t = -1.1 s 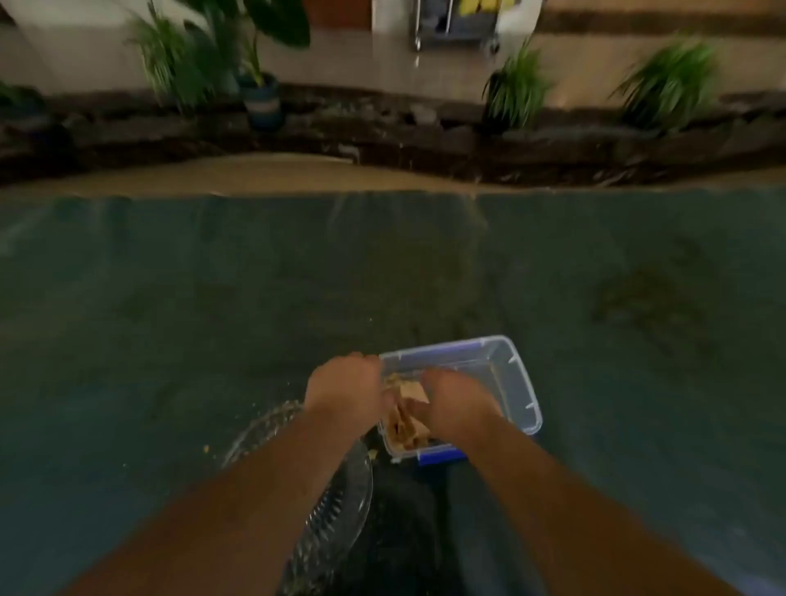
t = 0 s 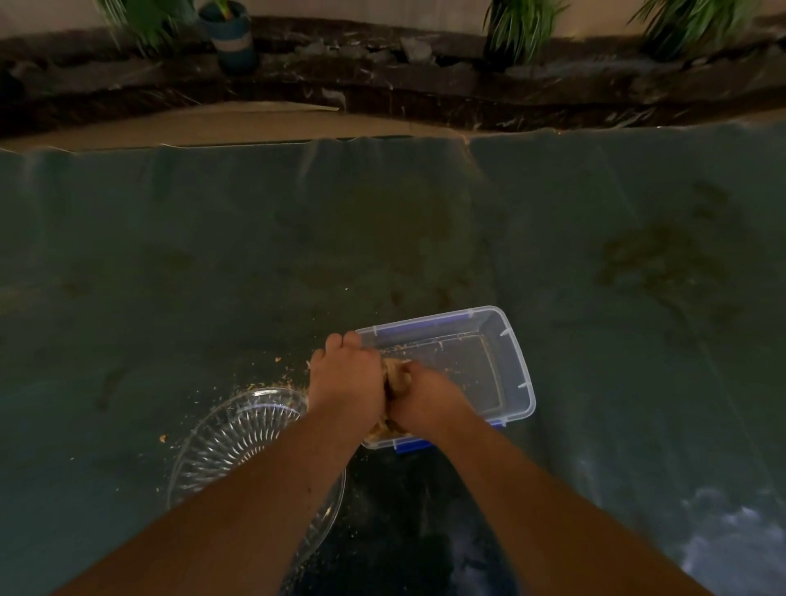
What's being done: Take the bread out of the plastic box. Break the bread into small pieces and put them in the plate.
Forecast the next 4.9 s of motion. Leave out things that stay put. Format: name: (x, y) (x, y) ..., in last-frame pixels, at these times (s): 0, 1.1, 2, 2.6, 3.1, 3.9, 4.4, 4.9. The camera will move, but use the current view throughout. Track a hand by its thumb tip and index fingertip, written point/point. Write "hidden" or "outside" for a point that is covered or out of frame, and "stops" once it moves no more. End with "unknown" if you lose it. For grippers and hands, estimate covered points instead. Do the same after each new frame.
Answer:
square bread slice: hidden (197, 484) (170, 498) (208, 451) (201, 458) (201, 458) (201, 458) (209, 447)
torn bread slice: hidden (130, 493) (93, 541) (159, 552) (136, 592) (136, 592) (136, 592) (127, 586)
square bread slice: (395, 381) (278, 446) (275, 443) (283, 433) (272, 433) stops
square bread slice: hidden (361, 399) (361, 399) (361, 399) (358, 379) (288, 407) (294, 487) (282, 487)
left hand: (373, 375)/(368, 361) (204, 454)/(202, 425) (214, 475)/(214, 450) (240, 494)/(231, 460) (337, 396)/(342, 363) (281, 414)/(289, 387) (276, 478)/(272, 460) (233, 501)/(224, 471)
right hand: (381, 397)/(389, 386) (290, 451)/(301, 424) (266, 455)/(277, 398) (279, 472)/(267, 443) (347, 386)/(361, 380) (281, 433)/(286, 415) (308, 487)/(319, 485) (270, 486)/(273, 449)

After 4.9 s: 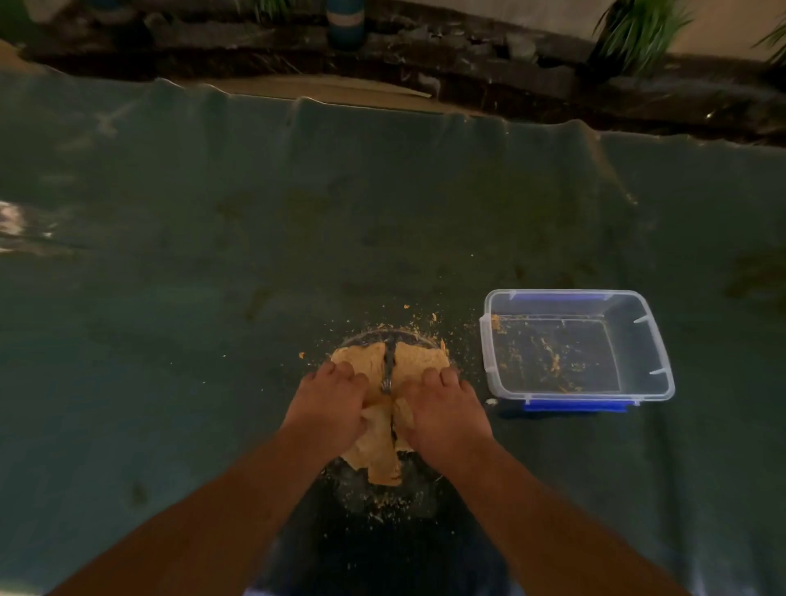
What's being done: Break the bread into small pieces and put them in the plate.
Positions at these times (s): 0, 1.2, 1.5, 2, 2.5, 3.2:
torn bread slice: (370, 442) (361, 462) (356, 446) (363, 445) stops
square bread slice: (414, 418) (408, 457) (409, 440) (409, 439) (403, 440) (401, 446)
left hand: (369, 421)/(361, 393) (377, 465)/(374, 422) (367, 444)/(368, 412) (366, 443)/(363, 416) (364, 442)/(359, 420) (378, 429)/(373, 373)
right hand: (407, 414)/(407, 383) (404, 469)/(409, 444) (409, 453)/(404, 422) (404, 445)/(402, 418) (397, 439)/(398, 415) (392, 419)/(396, 376)

